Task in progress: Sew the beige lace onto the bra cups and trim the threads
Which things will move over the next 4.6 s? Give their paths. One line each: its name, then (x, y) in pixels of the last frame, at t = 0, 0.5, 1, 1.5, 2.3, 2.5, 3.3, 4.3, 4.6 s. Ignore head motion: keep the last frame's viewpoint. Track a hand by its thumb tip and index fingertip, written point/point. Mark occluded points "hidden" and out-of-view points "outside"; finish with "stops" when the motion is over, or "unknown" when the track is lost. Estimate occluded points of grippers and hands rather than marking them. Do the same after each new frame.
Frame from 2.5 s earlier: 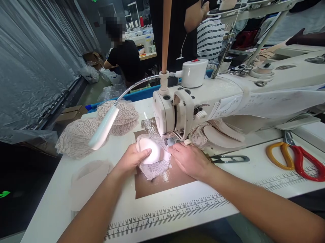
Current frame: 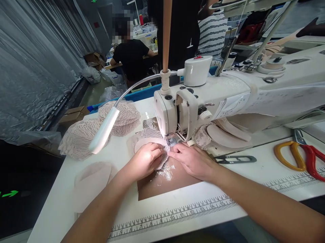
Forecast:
bra cup with beige lace: (150, 146) (150, 147) (149, 146) (147, 147) (149, 146) (148, 145) (146, 146) (139, 139) (132, 139)
left hand: (164, 157)/(168, 155) (164, 161)/(171, 154) (168, 160)/(171, 150) (162, 160)/(168, 155) (166, 157)/(170, 151) (167, 156)/(171, 150) (168, 164)/(172, 159) (156, 149)/(160, 142) (151, 147)/(152, 140)

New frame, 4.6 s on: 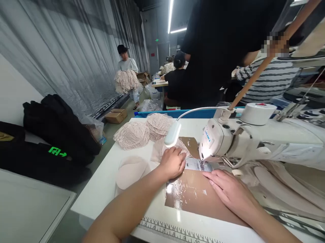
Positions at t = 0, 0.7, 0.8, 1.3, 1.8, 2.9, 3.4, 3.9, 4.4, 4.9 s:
bra cup with beige lace: (132, 173) (128, 181) (127, 185) (186, 231) (200, 203) (198, 198) (192, 195) (187, 186) stops
left hand: (185, 162)/(187, 156) (129, 169)/(126, 163) (124, 174)/(123, 170) (187, 240)/(191, 199) (193, 188)/(195, 177) (205, 192)/(206, 179) (203, 188)/(204, 169) (198, 185)/(204, 176) (205, 192)/(205, 182) (204, 177)/(201, 181)
right hand: (213, 180)/(202, 175) (213, 180)/(202, 174) (213, 181)/(202, 174) (213, 180)/(202, 174) (212, 198)/(217, 205) (214, 187)/(206, 180) (211, 184)/(208, 181) (219, 180)/(208, 175) (219, 184)/(209, 186) (215, 183)/(212, 190)

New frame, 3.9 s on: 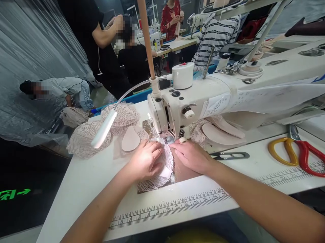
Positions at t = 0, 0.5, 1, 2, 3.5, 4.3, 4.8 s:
left hand: (161, 163)/(166, 152) (168, 166)/(167, 156) (165, 153)/(165, 157) (163, 152)/(163, 157) (163, 154)/(163, 157) (163, 153)/(166, 151) (166, 158)/(171, 152)
right hand: (178, 149)/(170, 148) (178, 153)/(172, 158) (174, 154)/(174, 160) (173, 152)/(171, 154) (172, 152)/(174, 157) (179, 150)/(169, 148) (176, 151)/(170, 152)

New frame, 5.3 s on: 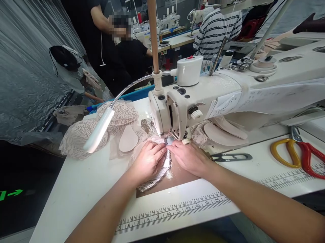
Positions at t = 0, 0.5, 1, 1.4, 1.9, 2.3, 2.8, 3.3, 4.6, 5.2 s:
bra cup with beige lace: (151, 163) (151, 159) (150, 154) (150, 153) (150, 152) (150, 152) (150, 153) (152, 157) (150, 155) (151, 152)
left hand: (165, 156)/(171, 150) (162, 155)/(170, 149) (162, 154)/(165, 144) (140, 130)/(139, 123) (146, 128)/(139, 129) (145, 131)/(139, 125) (144, 132)/(140, 125) (149, 156)/(152, 156) (153, 158)/(152, 161) (138, 151)/(141, 146)
right hand: (176, 150)/(171, 151) (176, 151)/(171, 152) (176, 151)/(168, 150) (177, 150)/(167, 150) (177, 150)/(168, 151) (177, 150)/(168, 152) (177, 150)/(168, 151) (176, 151)/(168, 152) (168, 152)/(158, 148) (174, 167)/(165, 172)

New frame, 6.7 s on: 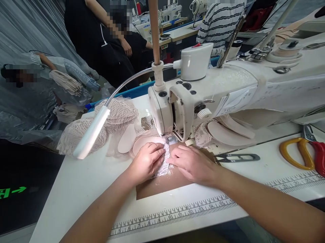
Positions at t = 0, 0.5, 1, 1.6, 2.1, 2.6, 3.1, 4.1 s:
left hand: (163, 158)/(169, 152) (167, 162)/(170, 152) (161, 163)/(165, 158) (163, 166)/(160, 172) (157, 169)/(161, 165) (144, 179)/(147, 174) (159, 161)/(165, 158) (164, 159)/(168, 147)
right hand: (178, 162)/(170, 164) (178, 162)/(170, 164) (173, 161)/(172, 163) (169, 159)/(167, 161) (174, 163)/(173, 169) (173, 165)/(172, 169) (178, 169)/(173, 170) (179, 161)/(171, 161)

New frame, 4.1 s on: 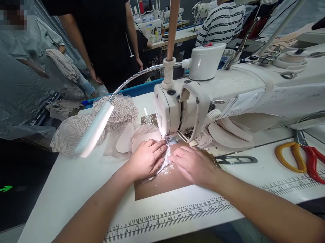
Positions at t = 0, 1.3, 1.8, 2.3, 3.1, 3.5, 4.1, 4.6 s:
bra cup with beige lace: (151, 151) (150, 147) (150, 148) (150, 147) (147, 142) (146, 140) (149, 161) (150, 160)
left hand: (164, 159)/(169, 147) (164, 165)/(170, 159) (164, 166)/(170, 161) (164, 157)/(169, 149) (161, 153)/(169, 146) (160, 152)/(166, 142) (166, 160)/(167, 155) (170, 163)/(172, 150)
right hand: (180, 161)/(171, 162) (179, 165)/(172, 167) (182, 160)/(172, 160) (182, 162)/(173, 163) (179, 151)/(171, 150) (179, 152)/(171, 151) (182, 151)/(172, 149) (181, 154)/(173, 154)

